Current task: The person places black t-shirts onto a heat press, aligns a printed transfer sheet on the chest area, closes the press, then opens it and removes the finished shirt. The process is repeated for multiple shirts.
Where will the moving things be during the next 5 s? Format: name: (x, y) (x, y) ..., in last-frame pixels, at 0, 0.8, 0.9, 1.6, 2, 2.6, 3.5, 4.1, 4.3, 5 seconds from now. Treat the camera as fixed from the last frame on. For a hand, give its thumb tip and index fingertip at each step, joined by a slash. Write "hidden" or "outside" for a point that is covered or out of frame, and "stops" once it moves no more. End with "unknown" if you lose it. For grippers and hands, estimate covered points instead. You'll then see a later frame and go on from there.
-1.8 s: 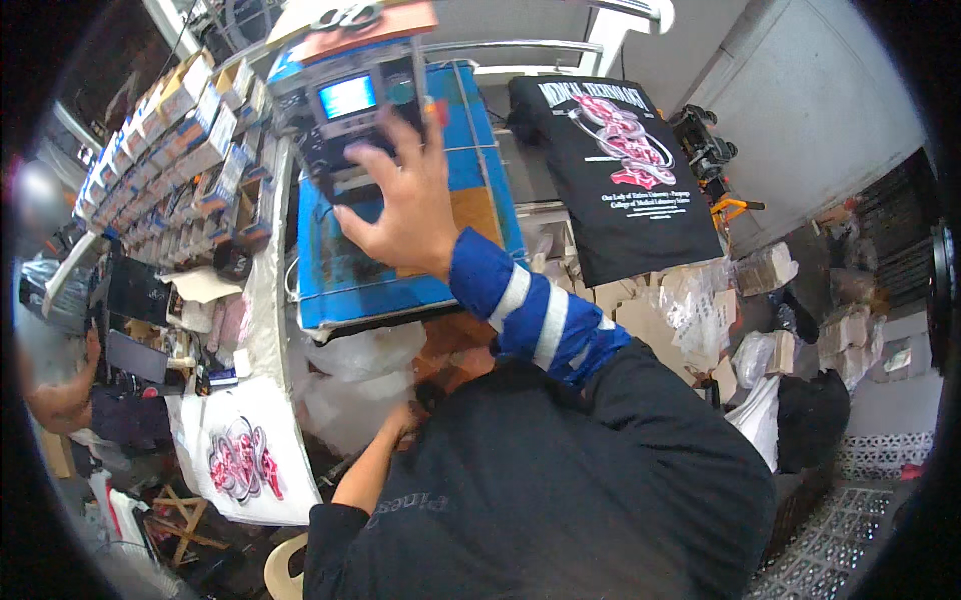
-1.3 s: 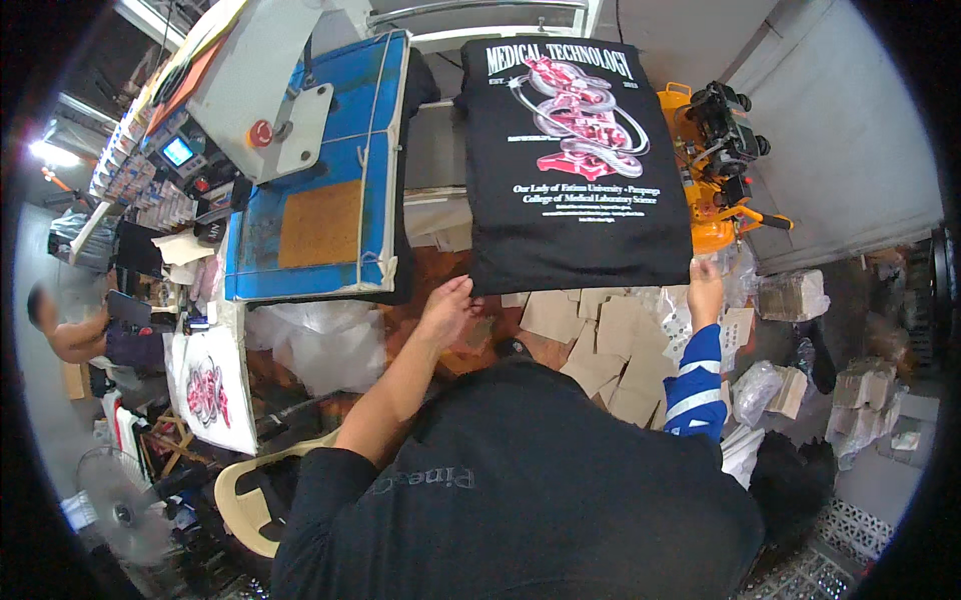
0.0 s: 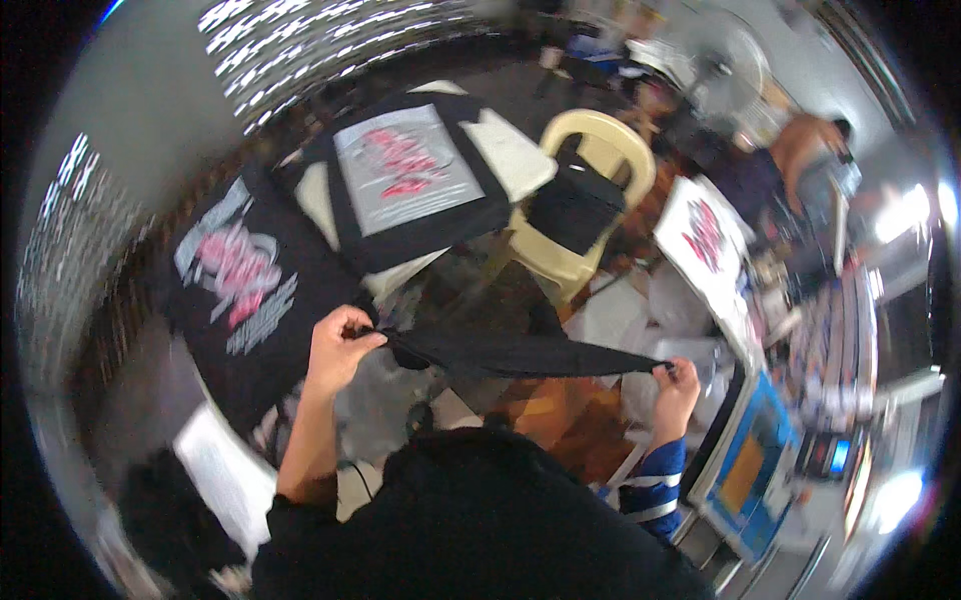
black printed t-shirt: (518, 354) (259, 354) (257, 339) (158, 238) (249, 299) (238, 303) stops
black printed t-shirt: (408, 177) (408, 177) (408, 177) (408, 177) (408, 177) (408, 177) (387, 152) (405, 179) (405, 179) (410, 188)
large translucent transfer film: (407, 165) (407, 165) (407, 165) (407, 165) (407, 165) (407, 165) (383, 130) (460, 129) (511, 94) (611, 397)
left hand: (380, 339)/(366, 330) (120, 435)/(118, 438) (107, 398)/(106, 405) (120, 396)/(117, 383) (236, 447)/(237, 439) (367, 258)/(363, 241) (404, 234)/(390, 218) (403, 245)/(389, 223) (401, 248)/(388, 225) (351, 144)/(351, 158)
right hand: (656, 368)/(664, 362) (381, 83)/(372, 80) (332, 61)/(324, 62) (264, 168)/(256, 168) (355, 300)/(350, 300) (374, 238)/(368, 233) (411, 204)/(408, 196) (508, 108)/(512, 110) (579, 78)/(585, 81) (541, 473)/(553, 464)

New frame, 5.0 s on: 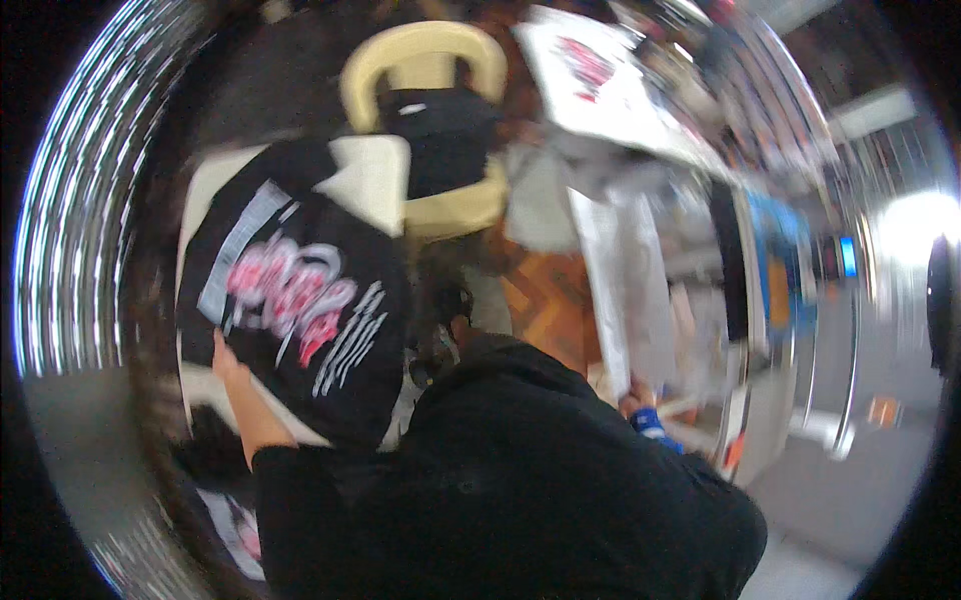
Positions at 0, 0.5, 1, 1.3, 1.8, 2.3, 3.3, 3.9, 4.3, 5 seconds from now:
black printed t-shirt: (297, 292) (311, 296) (317, 274) (382, 279) (625, 286) (723, 393) (750, 479) (776, 470) (756, 454) (785, 413)
large translucent transfer film: (623, 285) (594, 292) (567, 225) (570, 209) stops
left hand: (216, 326)/(229, 328) (248, 276)/(239, 285) (239, 275)/(213, 270) (323, 263)/(296, 249) (556, 259)/(558, 234) (741, 390)/(741, 377) (737, 456)/(741, 449) (778, 440)/(774, 429) (786, 401)/(799, 396) (824, 361)/(840, 354)
right hand: (623, 391)/(624, 375) (621, 341)/(620, 335) (577, 300)/(574, 298) (563, 246)/(559, 255) (592, 293)/(586, 291) (713, 404)/(754, 378) (769, 493)/(771, 489) (774, 508)/(784, 502) (733, 511)/(736, 515) (755, 488)/(754, 488)

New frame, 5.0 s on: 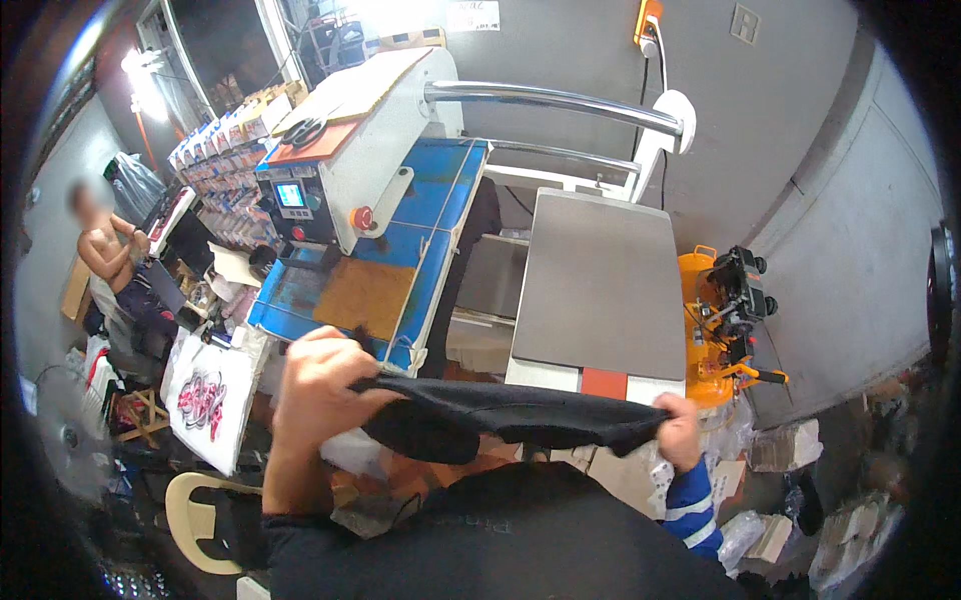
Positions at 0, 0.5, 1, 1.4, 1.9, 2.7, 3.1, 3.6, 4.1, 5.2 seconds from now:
black printed t-shirt: (510, 415) (598, 403) (595, 296) (597, 304) (603, 302) (603, 302) (605, 313) (612, 317) (434, 275) (434, 275)
small transfer film strip: hidden hidden (648, 275) (629, 244) (616, 235) (676, 236) (690, 392) (695, 419) (686, 353) hidden
blue heat press head with control box: (360, 232) (360, 232) (360, 232) (360, 232) (360, 232) (360, 232) (374, 236) (365, 230) (434, 254) (641, 260)
left hand: (394, 392)/(371, 374) (430, 341)/(427, 334) (511, 164)/(500, 162) (532, 184)/(520, 173) (473, 272)/(474, 260) (733, 428)/(768, 418) (298, 272)/(273, 256) (325, 254)/(296, 258) (450, 293)/(418, 267) (348, 387)/(353, 389)
right hand: (653, 416)/(653, 416) (782, 403)/(783, 391) (709, 219)/(710, 218) (654, 208)/(660, 202) (621, 244)/(614, 233) (691, 226)/(690, 224) (676, 370)/(674, 387) (676, 394)/(681, 401) (694, 303)/(694, 313) (719, 254)/(751, 264)

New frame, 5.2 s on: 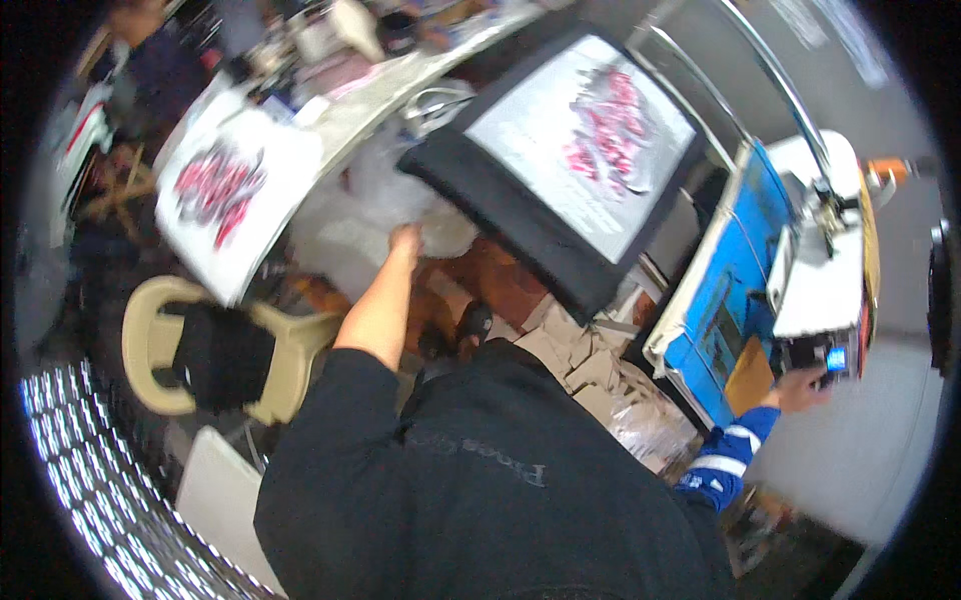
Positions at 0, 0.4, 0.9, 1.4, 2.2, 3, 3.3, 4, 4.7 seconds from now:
blue heat press head with control box: (751, 292) (732, 302) (731, 307) (738, 307) stops
black t-shirt with transfer sheet: (563, 157) (563, 157) (563, 157) (565, 155) (537, 162) outside (263, 544) stops
left hand: (422, 225)/(422, 226) (397, 301)/(393, 309) (420, 200)/(423, 211) (407, 153)/(405, 160) (131, 298)/(156, 222) outside (364, 595)/(367, 596) (307, 501)/(292, 527) (202, 397)/(209, 393)
right hand: (823, 366)/(826, 383) (815, 373)/(818, 383) (811, 373)/(818, 385) (595, 306)/(588, 309) (842, 264)/(864, 252) (165, 535)/(162, 527) (251, 467)/(241, 466) (517, 302)/(515, 295) (399, 323)/(408, 313)

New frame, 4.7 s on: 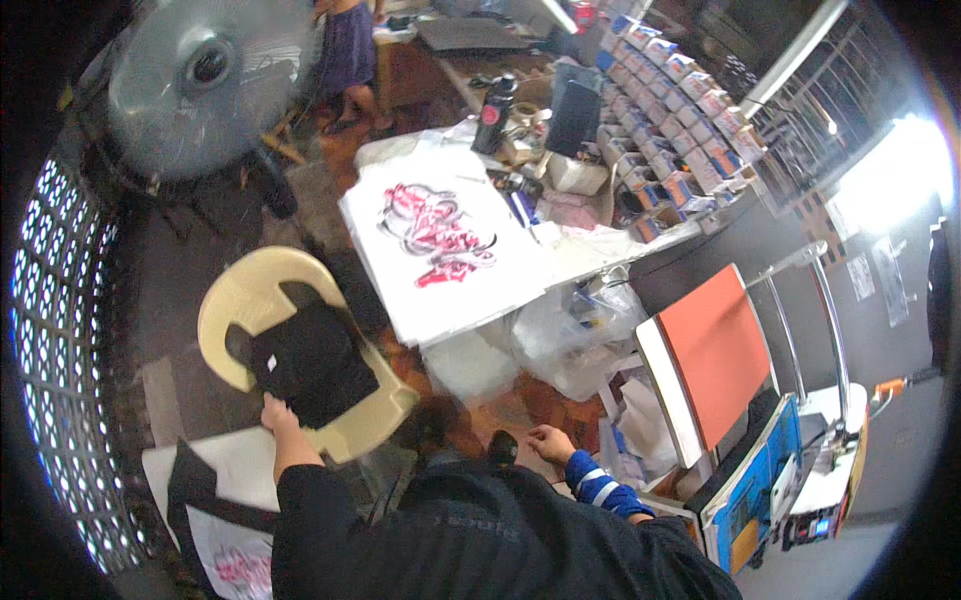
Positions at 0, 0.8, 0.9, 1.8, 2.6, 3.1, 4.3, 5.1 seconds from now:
plain black t-shirt: (312, 364) (511, 462) (557, 530) outside (639, 460) (695, 388) (762, 365) (818, 340)
left hand: (270, 387)/(276, 387) (442, 518)/(459, 521) (490, 564)/(501, 568) (620, 582)/(624, 572) (616, 408)/(624, 401) (649, 293)/(656, 291) (732, 263)/(742, 254) (781, 186)/(768, 182)
right hand: (525, 439)/(530, 434) (536, 455)/(538, 439) (550, 474)/(553, 455) (558, 584)/(550, 573) (642, 513)/(648, 508) (720, 474)/(716, 478) (793, 469)/(796, 462) (853, 472)/(849, 478)

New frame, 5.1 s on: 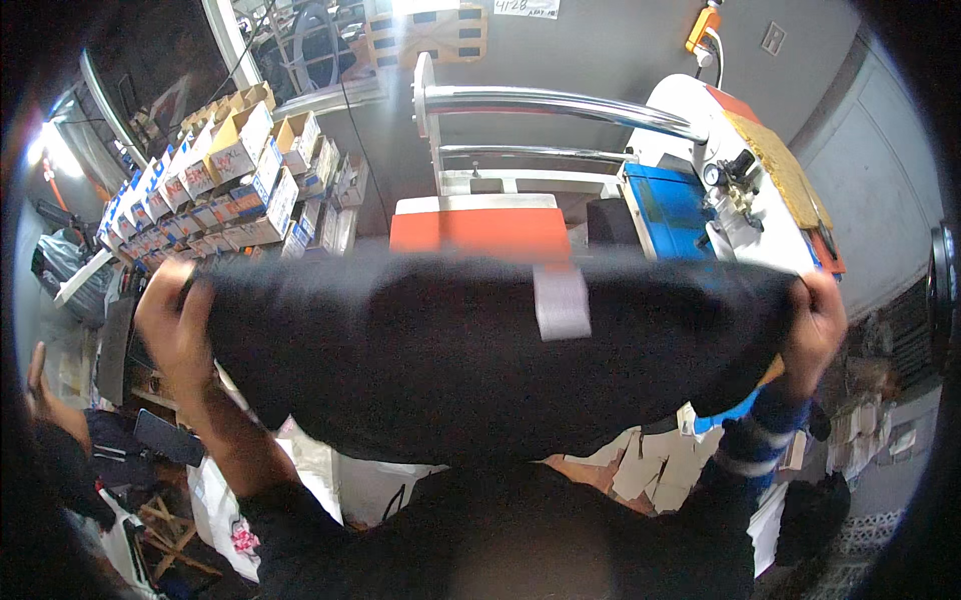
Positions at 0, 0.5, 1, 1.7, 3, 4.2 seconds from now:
plain black t-shirt: (495, 352) (490, 337) (485, 327) (483, 318) (485, 335) (485, 354)
left hand: (209, 269)/(207, 284) (377, 218)/(373, 226) (389, 208)/(382, 206) (447, 390)/(442, 350) (365, 412)/(368, 404) (357, 410)/(366, 408)
right hand: (793, 278)/(792, 280) (606, 227)/(610, 233) (566, 194)/(574, 195) (529, 365)/(541, 330) (611, 394)/(611, 398) (621, 396)/(617, 394)

